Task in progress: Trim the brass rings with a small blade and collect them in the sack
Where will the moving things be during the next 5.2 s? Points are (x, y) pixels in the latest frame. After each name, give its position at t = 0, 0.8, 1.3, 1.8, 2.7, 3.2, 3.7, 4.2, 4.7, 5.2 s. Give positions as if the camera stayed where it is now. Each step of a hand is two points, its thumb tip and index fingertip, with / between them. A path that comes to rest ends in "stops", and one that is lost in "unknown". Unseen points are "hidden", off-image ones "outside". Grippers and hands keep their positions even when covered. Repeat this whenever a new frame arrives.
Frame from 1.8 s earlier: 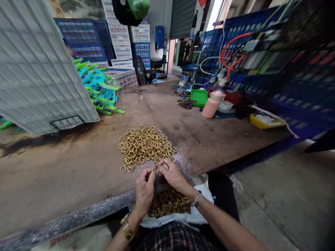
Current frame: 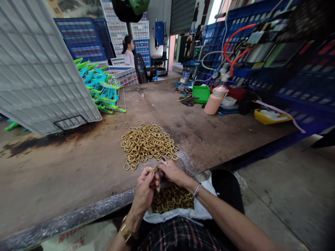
small trimming knife: (164, 162) (163, 166) (163, 165) (161, 172) (159, 173) (161, 170) (162, 176) (162, 178) (168, 165) (167, 166)
brass ring: (155, 169) (155, 172) (156, 172) (156, 172) (155, 172) (157, 174) (158, 176) (159, 178) (157, 178) hidden
left hand: (154, 170)/(154, 174) (153, 170)/(153, 173) (155, 170)/(156, 174) (155, 171)/(155, 174) (154, 172)/(155, 177) (157, 174)/(157, 181) (158, 175)/(157, 181) (158, 181)/(158, 185) (156, 178)/(158, 182) (151, 172)/(152, 175)
right hand: (159, 165)/(160, 171) (158, 165)/(157, 169) (156, 167)/(157, 170) (162, 173)/(158, 175) (162, 176)/(158, 173) (165, 173)/(161, 170) (166, 180)/(160, 177) (166, 181)/(161, 178) (169, 167)/(168, 161) (173, 168)/(168, 165)

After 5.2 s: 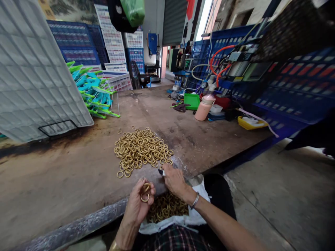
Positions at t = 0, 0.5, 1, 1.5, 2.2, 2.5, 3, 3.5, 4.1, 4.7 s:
small trimming knife: (162, 172) (163, 168) (162, 166) (159, 166) (159, 165) (159, 169) (157, 175) (157, 173) (163, 161) (158, 168)
left hand: (146, 179)/(147, 182) (149, 173)/(148, 173) (150, 172)/(150, 174) (154, 174)/(154, 178) (152, 176)/(152, 180) (151, 174)/(152, 179) (151, 174)/(151, 178) (152, 178)/(152, 183) (147, 176)/(147, 176) (147, 172)/(147, 175)
right hand: (167, 174)/(163, 171) (157, 172)/(158, 175) (153, 168)/(156, 173) (155, 170)/(154, 172) (152, 168)/(155, 175) (151, 170)/(152, 174) (157, 176)/(154, 178) (162, 176)/(157, 174) (165, 162)/(164, 159) (151, 169)/(150, 172)

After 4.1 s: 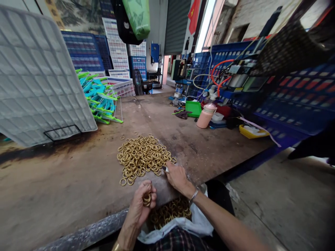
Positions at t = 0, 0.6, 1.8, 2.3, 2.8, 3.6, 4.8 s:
small trimming knife: (165, 169) (161, 177) (157, 184) (158, 186) (174, 171) (163, 174) (160, 176)
left hand: (150, 184)/(150, 184) (151, 180)/(151, 184) (153, 183)/(153, 191) (154, 186)/(153, 195) (150, 182)/(151, 187) (154, 187)/(155, 181) (152, 184)/(151, 190)
right hand: (168, 170)/(167, 167) (155, 178)/(154, 180) (161, 187)/(156, 185) (161, 188)/(157, 186) (173, 172)/(173, 168) (157, 180)/(156, 179) (153, 177)/(157, 183)

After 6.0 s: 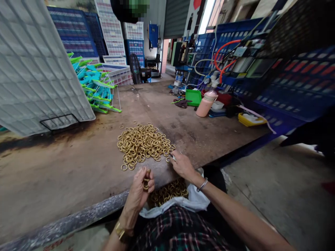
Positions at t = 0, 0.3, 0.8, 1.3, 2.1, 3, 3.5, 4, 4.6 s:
small trimming knife: (173, 157) (170, 159) (164, 165) (164, 170) (162, 168) (154, 171) (173, 150) (168, 153) (168, 154)
brass ring: hidden hidden (158, 168) (158, 173) (156, 173) (156, 186) hidden hidden hidden
left hand: (148, 168)/(148, 175) (151, 171)/(151, 170) (155, 167)/(155, 170) (163, 176)/(161, 176) (157, 174)/(157, 180) (157, 187)/(157, 196) (158, 192)/(159, 196) (157, 191)/(156, 196) (148, 165)/(147, 173)
right hand: (171, 159)/(170, 158) (169, 161)/(169, 157) (164, 168)/(160, 165) (159, 170)/(158, 173) (158, 169)/(155, 174) (159, 173)/(155, 173) (173, 151)/(170, 148) (169, 154)/(166, 150) (169, 156)/(167, 153)

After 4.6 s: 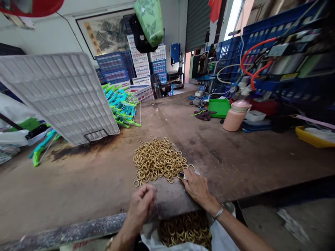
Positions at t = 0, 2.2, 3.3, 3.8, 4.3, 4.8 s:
small trimming knife: (183, 176) (188, 164) (189, 198) (186, 199) (184, 204) (181, 211)
pile of brass rings: (159, 161) (162, 166) (159, 168) stops
brass ring: hidden hidden (180, 204) (177, 210) (176, 208) (175, 211)
right hand: (185, 178)/(183, 175) (189, 166)/(186, 162) (182, 200)/(182, 209) (178, 206)/(177, 209) (178, 203)/(178, 210) (183, 213)/(178, 213)

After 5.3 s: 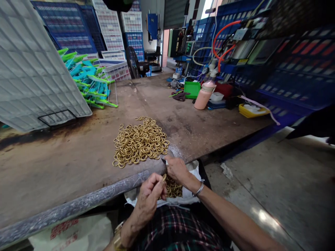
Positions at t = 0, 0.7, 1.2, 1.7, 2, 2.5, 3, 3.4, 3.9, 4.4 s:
small trimming knife: (165, 162) (167, 149) (163, 158) (161, 158) (160, 159) (159, 167) (157, 168) (168, 151) (168, 152) (167, 154)
brass ring: (164, 178) (150, 182) hidden hidden hidden hidden hidden hidden hidden hidden
brass ring: hidden hidden (154, 162) (153, 165) (153, 168) (152, 166) (153, 167) (152, 171) (151, 176) hidden
left hand: (162, 177)/(162, 185) (152, 167)/(153, 173) (153, 161)/(154, 164) (153, 165)/(154, 169) (152, 166)/(154, 173) (151, 166)/(153, 171) (153, 169)/(153, 175) (153, 167)/(155, 173) (152, 166)/(153, 172) (155, 166)/(154, 160)
right hand: (169, 165)/(164, 162) (165, 150)/(163, 150) (155, 158)/(159, 164) (154, 161)/(157, 165) (154, 162)/(155, 166) (159, 167)/(155, 168) (161, 170)/(155, 167) (167, 152)/(168, 149) (169, 152)/(168, 150) (163, 159)/(162, 160)

